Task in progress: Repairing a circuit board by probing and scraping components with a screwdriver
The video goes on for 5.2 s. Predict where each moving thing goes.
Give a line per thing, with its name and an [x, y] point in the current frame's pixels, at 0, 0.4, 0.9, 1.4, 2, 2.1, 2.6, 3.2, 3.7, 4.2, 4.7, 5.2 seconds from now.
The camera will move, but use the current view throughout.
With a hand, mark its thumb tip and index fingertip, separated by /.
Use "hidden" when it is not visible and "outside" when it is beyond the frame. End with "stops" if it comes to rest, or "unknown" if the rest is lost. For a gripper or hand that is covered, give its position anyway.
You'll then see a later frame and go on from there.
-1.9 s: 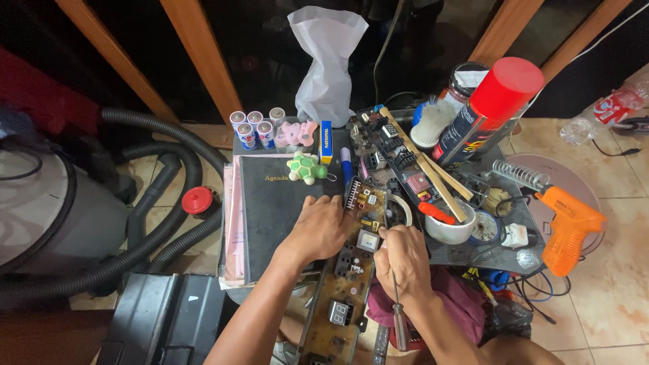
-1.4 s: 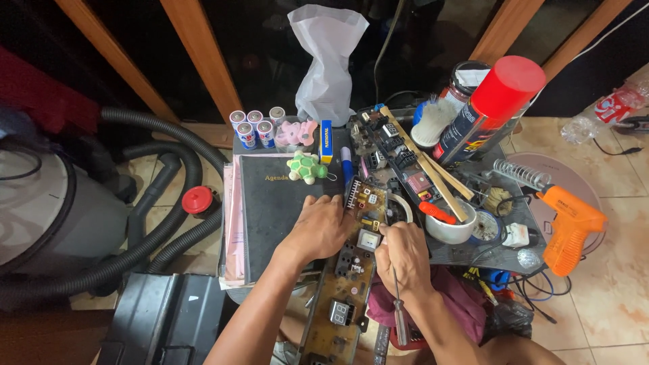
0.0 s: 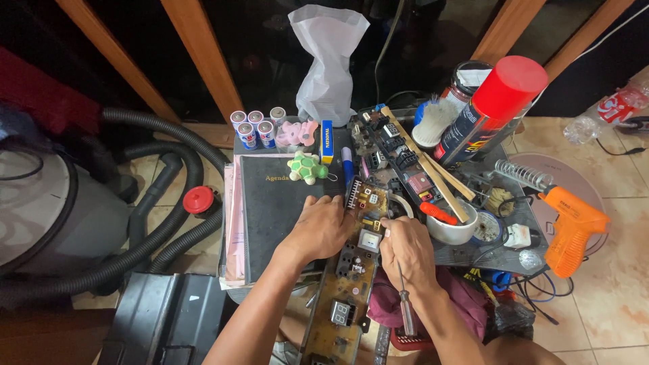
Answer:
long screwdriver with translucent handle: [402, 276] [402, 273] [404, 271] [446, 255] [455, 245] [454, 247] [471, 234] [474, 234] [480, 198] [483, 201] [480, 193] [484, 197]
right hand: [387, 228]/[380, 221] [386, 225]/[380, 218] [388, 222]/[382, 216] [408, 216]/[394, 210] [423, 216]/[411, 204] [419, 216]/[407, 202] [429, 210]/[414, 202] [430, 210]/[415, 202] [437, 192]/[423, 194] [439, 192]/[424, 190] stops

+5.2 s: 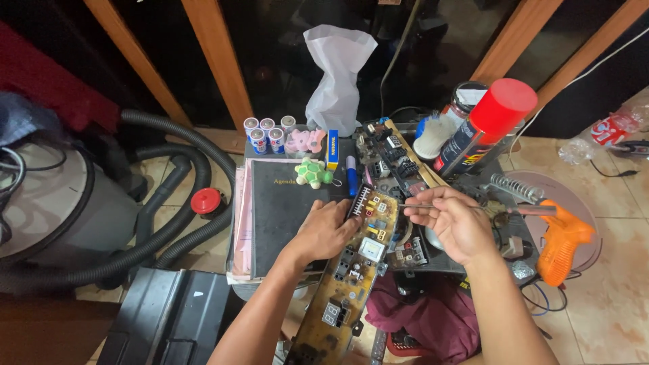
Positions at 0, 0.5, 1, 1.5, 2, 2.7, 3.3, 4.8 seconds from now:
long screwdriver with translucent handle: [481, 208] [467, 226] [444, 248] [426, 272] [506, 243] [441, 164] [463, 235] [450, 163]
right hand: [439, 201]/[421, 197] [397, 208]/[397, 200] [396, 204]/[393, 205] [393, 211]/[392, 210] [425, 209]/[405, 203] [439, 200]/[417, 207] [422, 201]/[411, 200] [398, 205]/[400, 197]

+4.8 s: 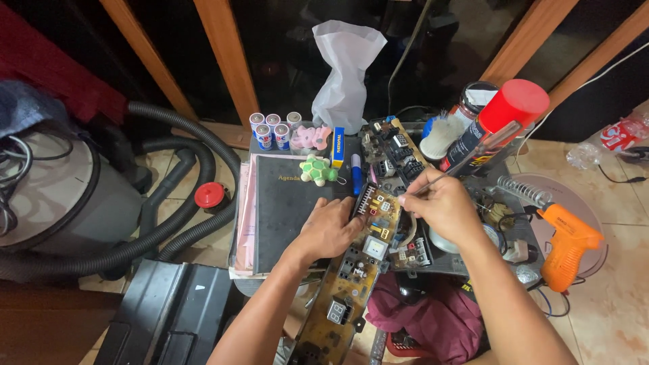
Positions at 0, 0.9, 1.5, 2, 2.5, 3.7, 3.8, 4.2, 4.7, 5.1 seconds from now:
long screwdriver with translucent handle: [461, 163] [487, 208] [482, 222] [467, 231] [471, 233] [456, 176] [452, 180] [463, 196] [499, 217] [507, 227]
right hand: [406, 204]/[409, 196] [407, 210]/[407, 200] [412, 213]/[411, 207] [412, 213]/[409, 211] [416, 215]/[412, 211] [405, 207]/[398, 200] [400, 207]/[396, 199] [398, 207]/[396, 200] [416, 218]/[414, 210] [417, 227]/[418, 220]

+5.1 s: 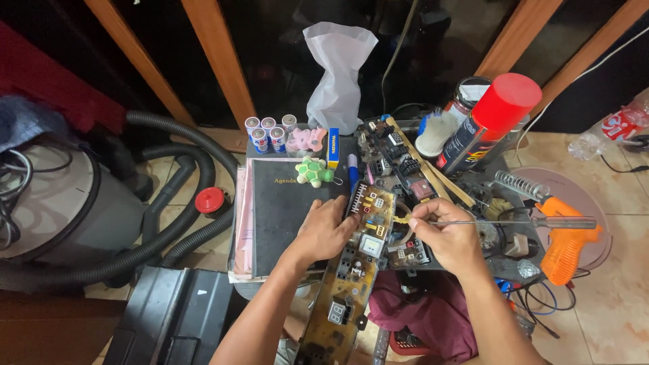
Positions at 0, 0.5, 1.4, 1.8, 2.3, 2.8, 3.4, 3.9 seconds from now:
long screwdriver with translucent handle: [502, 222] [484, 224] [489, 260] [476, 257] [457, 273] [444, 282] [456, 272] [426, 282]
left hand: [357, 217]/[348, 222] [356, 216]/[349, 221] [351, 221]/[354, 223] [351, 220]/[357, 215] [350, 219]/[357, 214] [352, 219]/[350, 221] [352, 221]/[352, 215] [352, 220]/[354, 208]
right hand: [413, 225]/[414, 218] [413, 221]/[412, 215] [407, 223]/[403, 217] [401, 223]/[393, 221] [403, 219]/[390, 216] [400, 226]/[399, 215] [400, 219]/[391, 217] [398, 218]/[389, 213]

